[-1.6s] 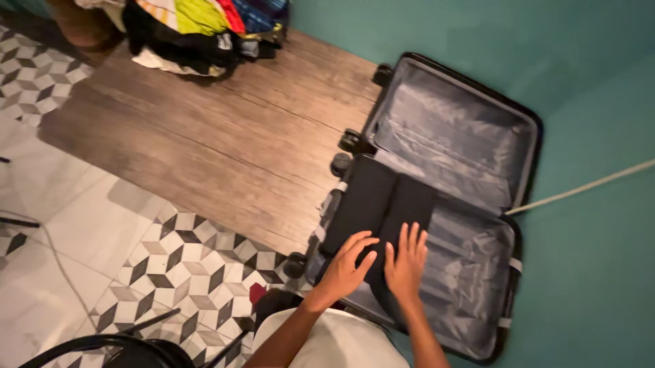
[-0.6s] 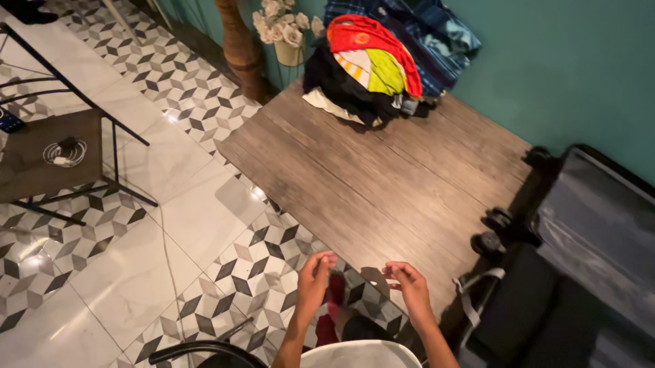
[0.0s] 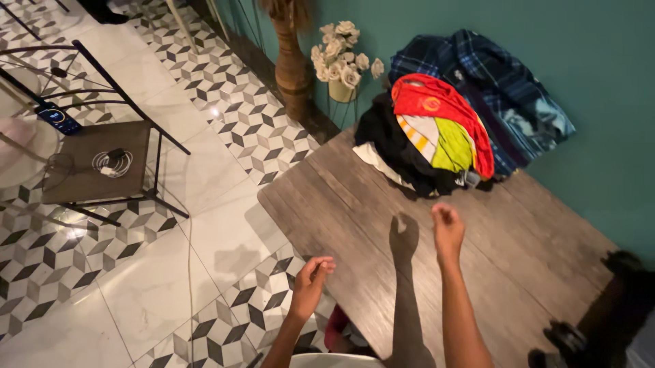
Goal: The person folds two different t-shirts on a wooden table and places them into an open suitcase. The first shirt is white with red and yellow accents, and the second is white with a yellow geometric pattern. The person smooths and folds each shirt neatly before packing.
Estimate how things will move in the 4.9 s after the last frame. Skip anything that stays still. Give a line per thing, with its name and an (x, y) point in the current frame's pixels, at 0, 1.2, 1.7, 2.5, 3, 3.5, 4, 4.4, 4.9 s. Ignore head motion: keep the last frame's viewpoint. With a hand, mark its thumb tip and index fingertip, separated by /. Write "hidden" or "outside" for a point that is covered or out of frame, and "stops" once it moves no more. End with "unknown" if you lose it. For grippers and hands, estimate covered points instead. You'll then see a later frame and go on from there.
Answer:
white jersey with red, yellow and lime accents: (440, 125) (445, 138) (437, 168) (386, 208) (386, 220) (375, 219) (416, 194) (456, 166) (459, 165)
left hand: (325, 264)/(331, 260) (353, 147)/(359, 149) (421, 112)/(440, 93) (389, 213)/(396, 206) (366, 138)/(373, 137) (429, 169)/(443, 172) (406, 108)/(416, 105) (375, 26)/(393, 12) (382, 26)/(379, 33)
right hand: (436, 208)/(435, 207) (472, 116)/(458, 121) (416, 184)/(407, 192) (375, 219)/(389, 199) (477, 239)/(473, 232) (416, 189)/(431, 164) (508, 181)/(509, 169) (627, 212)/(630, 178) outside

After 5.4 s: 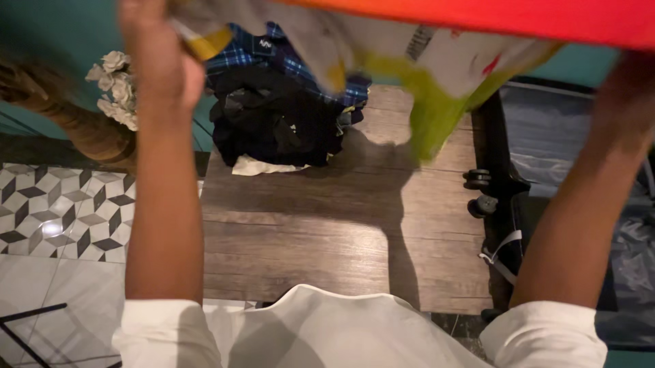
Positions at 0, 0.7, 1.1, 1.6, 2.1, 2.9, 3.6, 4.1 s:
white jersey with red, yellow and lime accents: (409, 46) (342, 172) (346, 188) (364, 237) (341, 244) (337, 229) (331, 193) (309, 167)
left hand: outside (232, 225)/(241, 215) (234, 250)/(241, 246) (251, 289)/(248, 281) (199, 276)/(198, 273) (219, 247)/(221, 251) (156, 161)/(163, 162) (56, 77)/(63, 82)
right hand: (636, 50)/(617, 5) (488, 243)/(482, 231) (478, 268)/(471, 260) (484, 313)/(480, 301) (489, 318)/(488, 306) (434, 262)/(448, 259) (527, 199)/(539, 203) (586, 167)/(589, 150)

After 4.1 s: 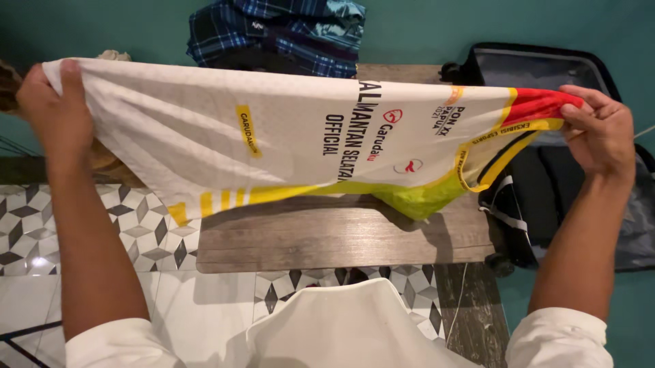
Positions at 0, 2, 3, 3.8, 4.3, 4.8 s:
white jersey with red, yellow and lime accents: (317, 138) (342, 127) (341, 137) (351, 214) stops
left hand: (70, 75)/(75, 81) (66, 79)/(55, 66) (160, 166)/(153, 155) (227, 260)/(230, 250) (307, 261)/(301, 237) (281, 246)/(274, 221)

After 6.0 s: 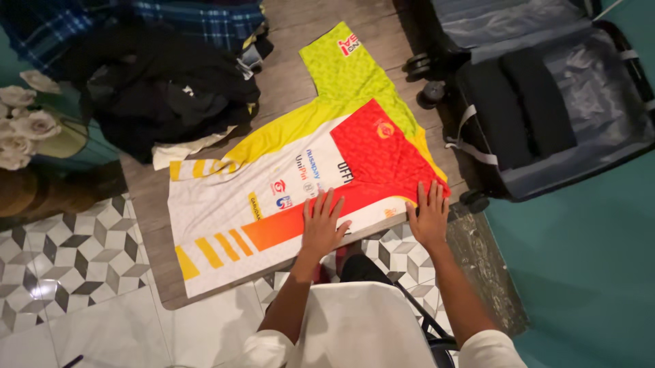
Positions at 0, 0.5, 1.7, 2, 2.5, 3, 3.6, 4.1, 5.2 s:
white jersey with red, yellow and lime accents: (307, 189) (309, 181) (310, 180) (318, 177) (311, 183) (312, 183) (319, 181) (319, 181) (314, 186)
left hand: (351, 221)/(341, 196) (347, 158)/(338, 153) (347, 134)/(359, 140) (376, 174)/(383, 180) (377, 197)/(382, 197) (383, 201)/(382, 200) (400, 203)/(395, 178) (289, 211)/(266, 198) (225, 181)/(211, 169)
right hand: (407, 203)/(422, 182) (421, 183)/(431, 173) (404, 98)/(399, 111) (429, 143)/(426, 153) (429, 184)/(428, 180) (431, 189)/(431, 186) (398, 181)/(398, 162) (389, 189)/(391, 163) (386, 181)/(390, 164)

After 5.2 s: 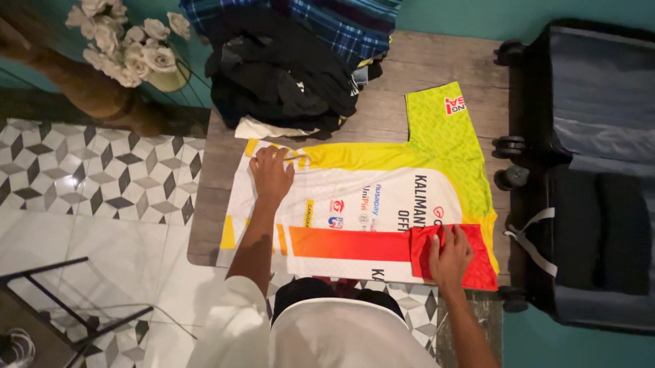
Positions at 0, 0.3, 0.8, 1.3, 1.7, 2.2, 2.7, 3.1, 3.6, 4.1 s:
white jersey with red, yellow and lime accents: (363, 210) (367, 209) (367, 208) (354, 206) (349, 204) (353, 206) (354, 218) (353, 223) (352, 227) (351, 229)
left hand: (291, 167)/(285, 151) (282, 147)/(282, 141) (271, 140)/(271, 134) (265, 174)/(266, 169) (265, 174)/(263, 167) (254, 156)/(251, 149) (251, 192)/(249, 185) (247, 163)/(244, 155) (244, 214)/(243, 208) (239, 216)/(238, 211)
right hand: (434, 239)/(445, 226) (428, 235)/(440, 223) (437, 191)/(442, 179) (434, 119)/(442, 111) (442, 95)/(456, 87) (479, 115)/(477, 108) (501, 230)/(496, 221) (526, 198)/(528, 189) (495, 253)/(490, 247) (507, 262)/(504, 255)

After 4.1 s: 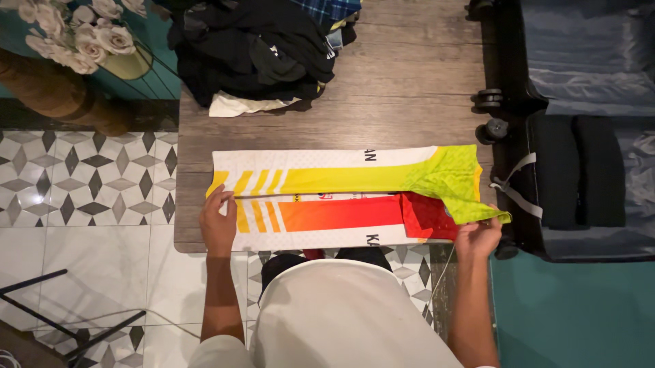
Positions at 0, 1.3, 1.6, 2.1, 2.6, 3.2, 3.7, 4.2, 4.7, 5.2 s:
white jersey with red, yellow and lime accents: (346, 198) (352, 200) (358, 197) (360, 196) (363, 195) (357, 197) stops
left hand: (232, 199)/(230, 194) (442, 191)/(449, 183) (452, 202)/(447, 198) (444, 200)/(434, 198) (454, 200)/(445, 196) (443, 165)/(434, 163) (458, 189)/(461, 170) (445, 180)/(445, 161) (320, 197)/(303, 182) (277, 197)/(260, 188)
right hand: (495, 210)/(492, 204) (475, 209)/(472, 199) (475, 215)/(478, 210) (488, 208)/(489, 204) (504, 200)/(504, 195) (489, 165)/(493, 163) (475, 164)/(479, 148) (461, 176)/(466, 155) (441, 195)/(446, 171) (432, 199)/(439, 176)

